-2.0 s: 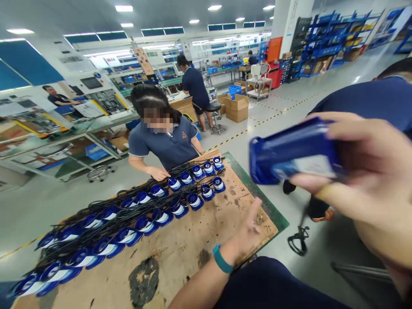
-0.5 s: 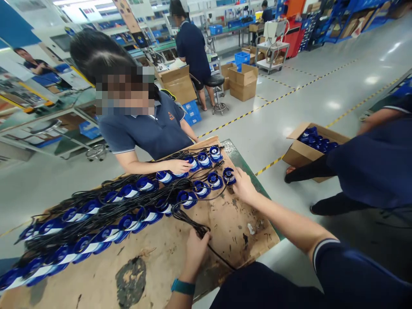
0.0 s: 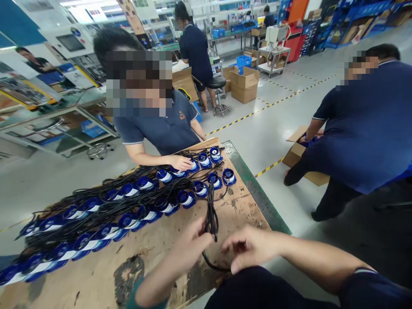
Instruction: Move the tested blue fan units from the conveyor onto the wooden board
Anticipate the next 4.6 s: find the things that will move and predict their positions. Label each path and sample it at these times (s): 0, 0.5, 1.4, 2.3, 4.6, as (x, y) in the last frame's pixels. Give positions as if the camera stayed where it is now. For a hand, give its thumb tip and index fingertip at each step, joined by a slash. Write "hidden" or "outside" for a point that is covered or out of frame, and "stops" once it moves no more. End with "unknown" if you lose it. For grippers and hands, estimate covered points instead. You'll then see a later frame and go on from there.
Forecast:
right hand: (232, 267)/(222, 243) (209, 174)/(212, 178) (217, 165)/(217, 166) (214, 187)/(217, 167) outside

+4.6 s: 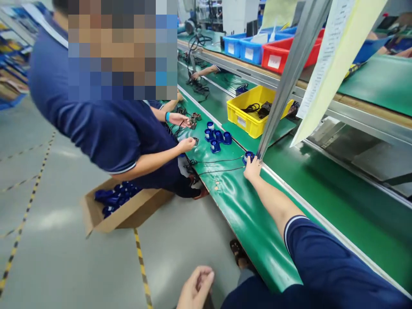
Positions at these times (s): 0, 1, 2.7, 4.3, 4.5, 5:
blue fan unit with black cord: (249, 159) (273, 220) (280, 237) hidden hidden hidden
right hand: (247, 169)/(250, 157) (272, 230)/(275, 228) (274, 243)/(278, 236) unknown

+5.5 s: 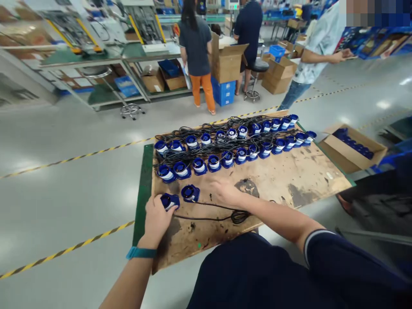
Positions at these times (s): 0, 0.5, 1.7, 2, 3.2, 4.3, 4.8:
left hand: (174, 203)/(164, 193) (190, 196)/(189, 186) (246, 225)/(244, 222) (249, 229)/(249, 222) (187, 191)/(183, 187) (192, 196)/(187, 185) unknown
right hand: (217, 193)/(211, 188) (274, 223)/(277, 217) (275, 227)/(269, 221) (266, 236)/(258, 227) (202, 183)/(202, 182) unknown

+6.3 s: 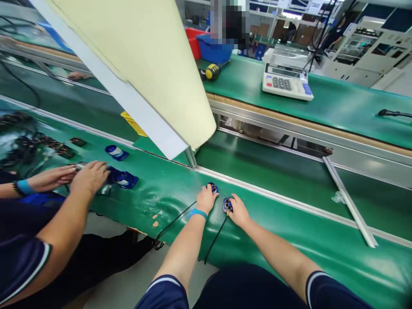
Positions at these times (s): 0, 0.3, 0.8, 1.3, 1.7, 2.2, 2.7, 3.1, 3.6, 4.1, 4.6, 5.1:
blue fan unit with black cord: (212, 189) (211, 194) (219, 220) (239, 231) (250, 231) (254, 235) (247, 237) outside hidden hidden hidden hidden
blue fan unit with black cord: (228, 205) (233, 208) (252, 224) (262, 228) (273, 226) (267, 227) (268, 227) (262, 240) outside hidden hidden hidden
left hand: (217, 192)/(210, 188) (214, 197)/(210, 194) (220, 220)/(214, 216) (245, 230)/(238, 229) (243, 235)/(246, 223) (248, 241)/(262, 227) (255, 243)/(251, 239) outside unknown
right hand: (227, 211)/(227, 201) (234, 212)/(233, 205) (251, 228)/(251, 219) (261, 235)/(261, 226) (275, 232)/(270, 221) (269, 232)/(264, 220) (266, 232)/(266, 224) (265, 251)/(262, 235) outside unknown

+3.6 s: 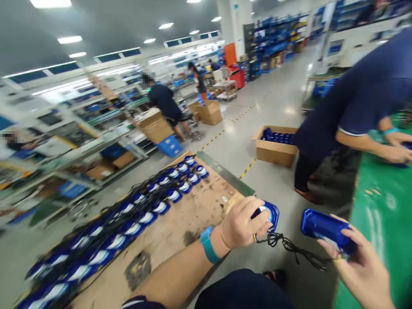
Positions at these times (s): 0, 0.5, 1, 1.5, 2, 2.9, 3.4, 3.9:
blue fan unit with black cord: (265, 217) (35, 265) outside outside outside outside outside outside
blue fan unit with black cord: (327, 232) (91, 210) (102, 283) (100, 285) (99, 288) stops
left hand: (268, 225)/(270, 215) (46, 262)/(39, 253) outside/(81, 304) outside/(78, 302) outside/(76, 300) outside/(89, 295) outside/(89, 294) outside/(86, 296)
right hand: (320, 242)/(337, 232) (86, 228)/(85, 201) (108, 284)/(94, 285) (103, 293)/(92, 288) (106, 291)/(94, 285) outside/(173, 308) unknown

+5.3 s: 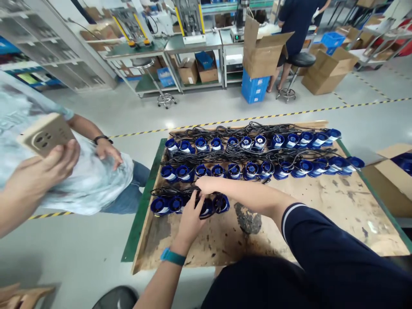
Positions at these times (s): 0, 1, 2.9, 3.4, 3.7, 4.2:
blue fan unit with black cord: (221, 203) (218, 207) hidden hidden hidden outside
left hand: (210, 214)/(205, 197) (204, 196)/(205, 200) unknown

